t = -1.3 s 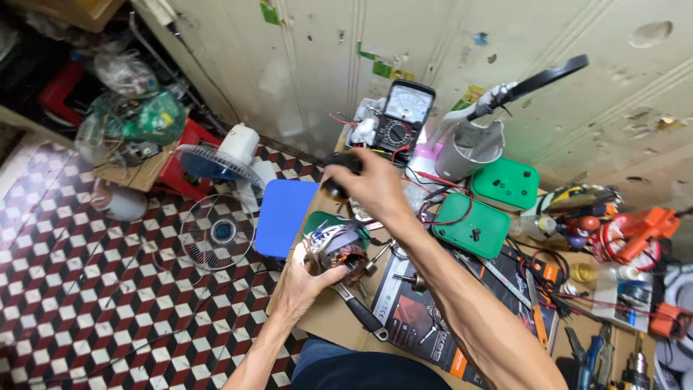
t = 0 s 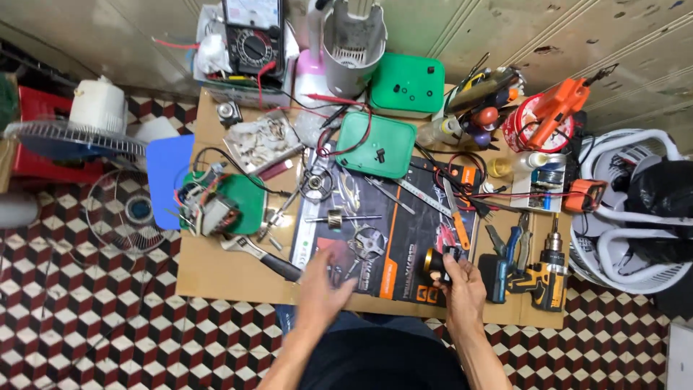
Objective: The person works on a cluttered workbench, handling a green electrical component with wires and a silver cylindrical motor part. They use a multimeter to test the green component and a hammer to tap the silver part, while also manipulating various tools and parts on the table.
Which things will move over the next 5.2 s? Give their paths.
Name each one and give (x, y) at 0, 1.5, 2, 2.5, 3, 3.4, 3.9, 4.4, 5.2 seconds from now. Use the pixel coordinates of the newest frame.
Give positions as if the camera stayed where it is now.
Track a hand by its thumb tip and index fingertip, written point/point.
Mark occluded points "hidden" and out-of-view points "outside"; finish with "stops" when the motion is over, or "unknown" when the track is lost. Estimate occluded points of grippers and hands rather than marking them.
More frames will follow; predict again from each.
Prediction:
small black flashlight: (442, 263) hidden hidden hidden hidden hidden hidden hidden (425, 211)
silver motor end cover with stem: (367, 244) (414, 222) (409, 219) (412, 221) (408, 223) (411, 234) (410, 236) (410, 231) (371, 206)
left hand: (353, 281)/(332, 247) (375, 221)/(450, 216) (369, 221)/(439, 213) (371, 222)/(441, 214) (368, 224)/(437, 218) (365, 231)/(442, 225) (358, 236)/(440, 230) (362, 231)/(437, 235) (394, 241)/(352, 172)
right hand: (450, 258)/(455, 259) (418, 213)/(392, 219) (418, 209)/(393, 215) (421, 209)/(400, 214) (417, 210)/(397, 217) (419, 211)/(399, 211) (424, 208)/(403, 217) (420, 201)/(403, 215) (442, 200)/(427, 200)

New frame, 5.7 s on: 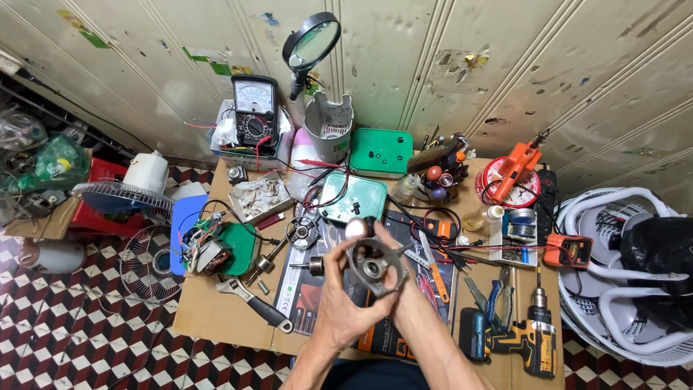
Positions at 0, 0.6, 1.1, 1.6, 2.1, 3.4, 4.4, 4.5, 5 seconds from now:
small black flashlight: (361, 230) (359, 224) (383, 258) (382, 255) (382, 258) (414, 293) (410, 299) stops
silver motor end cover with stem: (374, 266) (359, 244) (357, 243) (355, 245) (352, 243) (326, 279) (239, 357) (243, 348) (254, 306)
left hand: (395, 296)/(353, 237) (383, 264)/(337, 218) (380, 261)/(333, 219) (380, 262)/(335, 221) (376, 260)/(329, 219) (297, 275)/(342, 278) (216, 362)/(253, 345) (220, 354)/(252, 337) (230, 307)/(261, 294)
right hand: (377, 223)/(361, 235) (384, 238)/(365, 239) (389, 238)/(377, 237) (388, 237)/(375, 236) (387, 237)/(376, 237) (410, 303)/(422, 279) (339, 241)/(347, 229) (341, 242)/(350, 230) (345, 243)/(349, 238)

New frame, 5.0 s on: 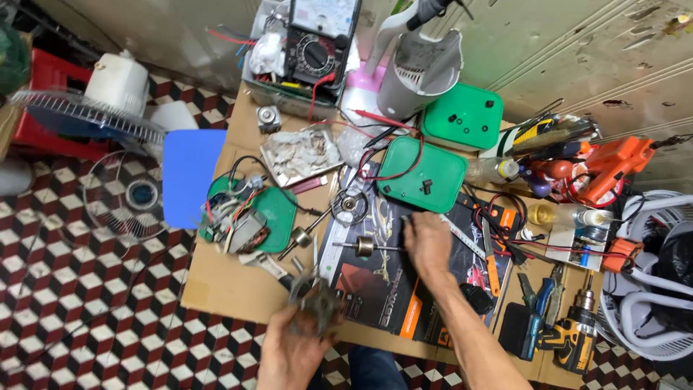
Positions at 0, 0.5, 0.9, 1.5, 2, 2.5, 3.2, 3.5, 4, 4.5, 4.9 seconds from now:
silver motor end cover with stem: (315, 304) (393, 285) (438, 276) (471, 301) (480, 304) (501, 302) (520, 293) (544, 341) (492, 310) (495, 327) (490, 317)
small white tissue wad: hidden (490, 243) (525, 284) (500, 312) (519, 321) (539, 331) (561, 332) (537, 308) (550, 353) (526, 335) (523, 329)
thin metal tweezers: hidden (477, 262) (549, 299) hidden hidden hidden hidden hidden hidden hidden hidden
left hand: (288, 307)/(319, 287) (364, 279)/(410, 268) (412, 276)/(443, 252) (444, 288)/(483, 280) (462, 277)/(495, 292) (489, 275)/(519, 293) (517, 282)/(519, 304) (570, 368)/(512, 273) (483, 295)/(497, 286) (471, 316)/(498, 301) (476, 309)/(494, 293)
right hand: (408, 226)/(413, 221) (494, 244)/(493, 239) (506, 272)/(506, 261) (510, 317)/(513, 299) (539, 333)/(530, 320) (538, 324)/(546, 310) (564, 335)/(566, 314) (542, 315)/(531, 312) (556, 347)/(564, 333) (537, 338)/(540, 324) (534, 332)/(543, 320)

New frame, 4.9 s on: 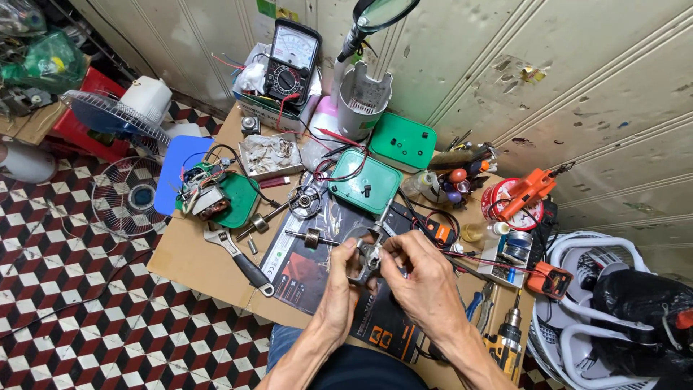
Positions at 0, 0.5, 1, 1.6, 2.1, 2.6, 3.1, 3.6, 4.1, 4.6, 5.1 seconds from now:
silver motor end cover with stem: (364, 258) (368, 258) (371, 260) (360, 263) (364, 259) (370, 258) (373, 253) (381, 253) (376, 257) (375, 256) (366, 254)
small white tissue wad: (375, 255) (376, 264) (422, 235) (360, 270) (373, 261) (384, 261) (395, 263) (406, 266) (387, 260) (378, 260) (386, 253)
left hand: (347, 242)/(375, 246) (343, 238)/(374, 242) (341, 241)/(385, 248) (341, 243)/(376, 247) (343, 247)/(370, 243) (362, 251)/(374, 256) (368, 246)/(377, 249) (351, 229)/(407, 242) (353, 237)/(389, 245) (353, 237)/(389, 241) (339, 233)/(391, 249)
right hand: (382, 256)/(390, 249) (382, 271)/(387, 263) (423, 245)/(425, 239) (371, 266)/(373, 250) (381, 261)/(389, 256) (391, 263)/(397, 256) (392, 272)/(397, 259) (419, 266)/(421, 258) (396, 262)/(403, 248) (386, 262)/(395, 248) (394, 257)/(399, 245)

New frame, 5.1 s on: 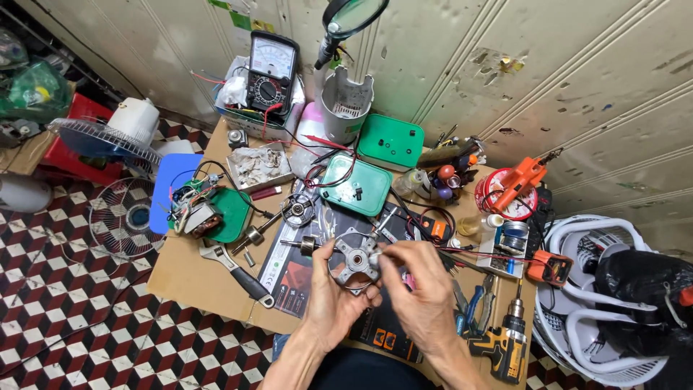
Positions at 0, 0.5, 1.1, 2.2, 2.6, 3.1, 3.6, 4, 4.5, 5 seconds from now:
silver motor end cover with stem: (356, 260) (315, 290) (217, 324) (101, 276) (141, 262) (158, 265) (167, 271) (167, 273) (154, 274) (165, 279)
small white tissue wad: (375, 258) (368, 244) (289, 214) hidden hidden hidden hidden hidden hidden hidden
left hand: (327, 241)/(381, 253) (289, 276)/(336, 279) (191, 305)/(231, 309) (104, 316)/(117, 225) (125, 297)/(124, 225) (141, 303)/(133, 247) (148, 303)/(144, 249) (146, 307)/(144, 252) (135, 305)/(132, 255) (146, 310)/(144, 256)
right hand: (383, 261)/(387, 249) (375, 250)/(375, 245) (289, 220)/(286, 210) (184, 280)/(171, 253) (182, 290)/(185, 279) (181, 299)/(190, 290) (187, 311)/(193, 305) (185, 315)/(195, 305) (173, 311)/(185, 305) (182, 315)/(195, 308)

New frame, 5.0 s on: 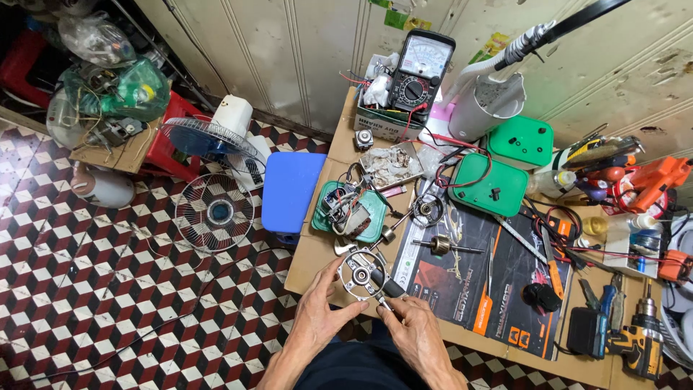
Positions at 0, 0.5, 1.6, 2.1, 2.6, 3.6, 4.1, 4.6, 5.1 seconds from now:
silver motor end cover with stem: (362, 275) (362, 276) (370, 278) (369, 281) (369, 282) (372, 279) (372, 281) (436, 292) (409, 271)
left hand: (365, 305)/(343, 254) (365, 308)/(344, 257) (373, 311)/(353, 258) (374, 313)/(353, 259) (373, 315)/(352, 261) (374, 311)/(353, 258) (373, 313)/(355, 260) (430, 321)/(421, 266) (422, 294)/(418, 285)
right hand: (382, 310)/(383, 303) (382, 312)/(383, 305) (388, 317)/(390, 307) (388, 317)/(387, 306) (387, 318)/(387, 313) (390, 319)/(392, 307) (391, 318)/(393, 310) (443, 335)/(446, 335) (423, 309)/(424, 318)

